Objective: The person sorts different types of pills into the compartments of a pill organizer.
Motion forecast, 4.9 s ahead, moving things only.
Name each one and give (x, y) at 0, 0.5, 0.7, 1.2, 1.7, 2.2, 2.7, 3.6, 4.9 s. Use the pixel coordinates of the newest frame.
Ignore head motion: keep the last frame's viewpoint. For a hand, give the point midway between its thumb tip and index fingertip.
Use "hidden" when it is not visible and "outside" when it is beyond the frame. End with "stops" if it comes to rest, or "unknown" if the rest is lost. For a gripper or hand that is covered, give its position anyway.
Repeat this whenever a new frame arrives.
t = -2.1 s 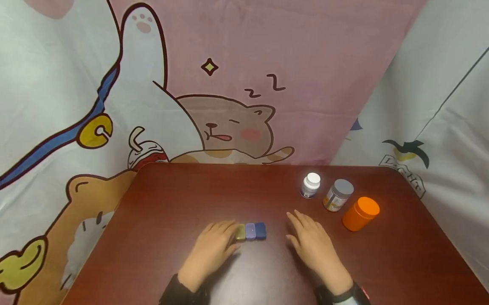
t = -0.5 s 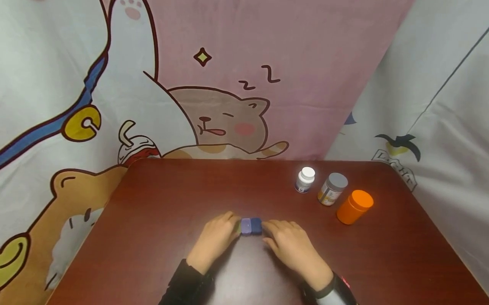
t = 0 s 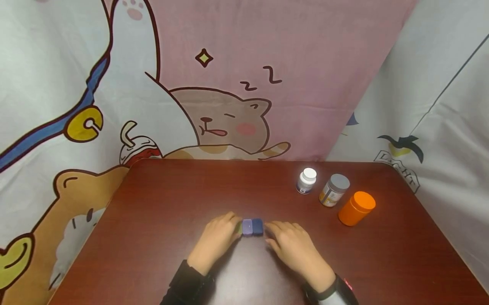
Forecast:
orange pill bottle: (355, 211) (355, 211) (355, 211) (355, 211) (355, 211) (355, 211) (355, 211) (332, 223) (265, 248)
orange bottle cap: (364, 201) (364, 201) (364, 201) (364, 201) (364, 201) (364, 201) (364, 201) (340, 209) (267, 244)
left hand: (239, 232) (239, 232) (239, 232) (239, 233) (239, 233) (239, 228) (239, 227) (237, 219) (271, 257)
right hand: (265, 235) (257, 233) (255, 232) (255, 228) (255, 212) (285, 198) (358, 196) (334, 207) (260, 247)

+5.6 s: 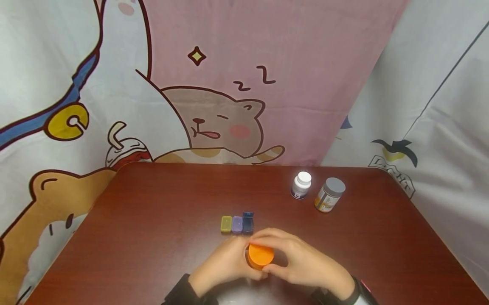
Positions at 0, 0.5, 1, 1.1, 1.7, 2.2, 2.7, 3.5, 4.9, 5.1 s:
orange bottle cap: (261, 253) (261, 251) (262, 254) (262, 255) (260, 251) (262, 251) (262, 250) (262, 251) (258, 254) (264, 243)

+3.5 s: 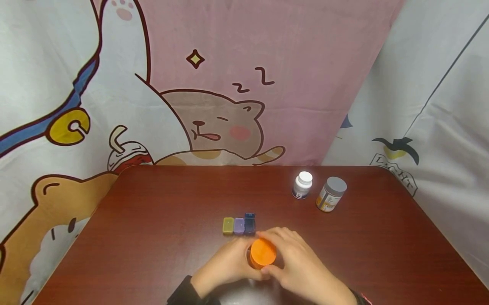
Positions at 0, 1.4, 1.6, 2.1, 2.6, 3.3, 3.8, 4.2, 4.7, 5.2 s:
orange pill bottle: (260, 258) (258, 261) (260, 259) (262, 256) (262, 256) (262, 257) (264, 265) (266, 269) (275, 230) (267, 226)
orange bottle cap: (264, 252) (260, 255) (265, 244) (314, 229) (309, 241) (308, 245) (313, 240) stops
left hand: (266, 269) (268, 267) (269, 266) (269, 270) (268, 269) (268, 271) (245, 261) (231, 238) (238, 231) (238, 232)
right hand: (258, 256) (257, 256) (258, 253) (307, 233) (310, 250) (312, 258) (273, 274) (262, 278) (273, 235) (267, 229)

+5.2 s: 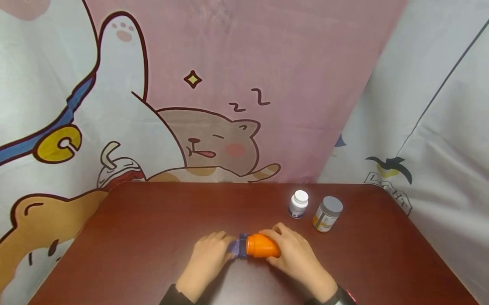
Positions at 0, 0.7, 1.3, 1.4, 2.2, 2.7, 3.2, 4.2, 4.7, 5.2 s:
three-compartment pill organizer: (236, 247) (236, 247) (236, 244) (236, 243) (235, 240) (235, 240) (235, 240) (241, 239) stops
orange pill bottle: (264, 246) (261, 243) (259, 240) (259, 238) (257, 236) (255, 236) (254, 237) (275, 232) stops
right hand: (264, 249) (262, 245) (262, 241) (261, 240) (260, 235) (259, 233) (259, 235) (278, 235) (269, 239) (270, 237)

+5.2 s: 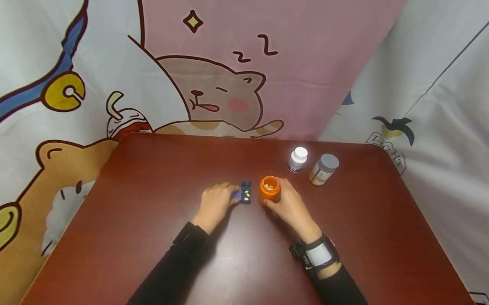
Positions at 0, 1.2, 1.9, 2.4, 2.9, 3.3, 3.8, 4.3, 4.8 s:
three-compartment pill organizer: (242, 193) (242, 190) (232, 191) stops
orange pill bottle: (270, 189) (270, 190) (269, 189) (284, 184) (288, 186) (290, 183) (280, 198) (243, 215) (251, 221)
orange bottle cap: (299, 210) (299, 210) (299, 210) (299, 210) (299, 210) (298, 212) (301, 208) (271, 201) (247, 213)
left hand: (237, 197) (237, 195) (233, 196) (243, 189) (277, 184) (292, 183) (283, 200) (247, 218) (254, 224)
right hand: (268, 192) (275, 188) (269, 189) (289, 181) (296, 213) (294, 219) (298, 210) (276, 207) (257, 220)

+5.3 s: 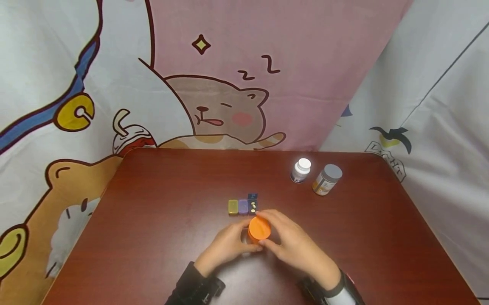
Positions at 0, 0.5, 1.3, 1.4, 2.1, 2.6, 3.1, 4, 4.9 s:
right hand: (257, 230) (257, 234) (253, 234) (253, 234) (254, 231) (258, 232) (254, 236) (257, 234) (269, 227)

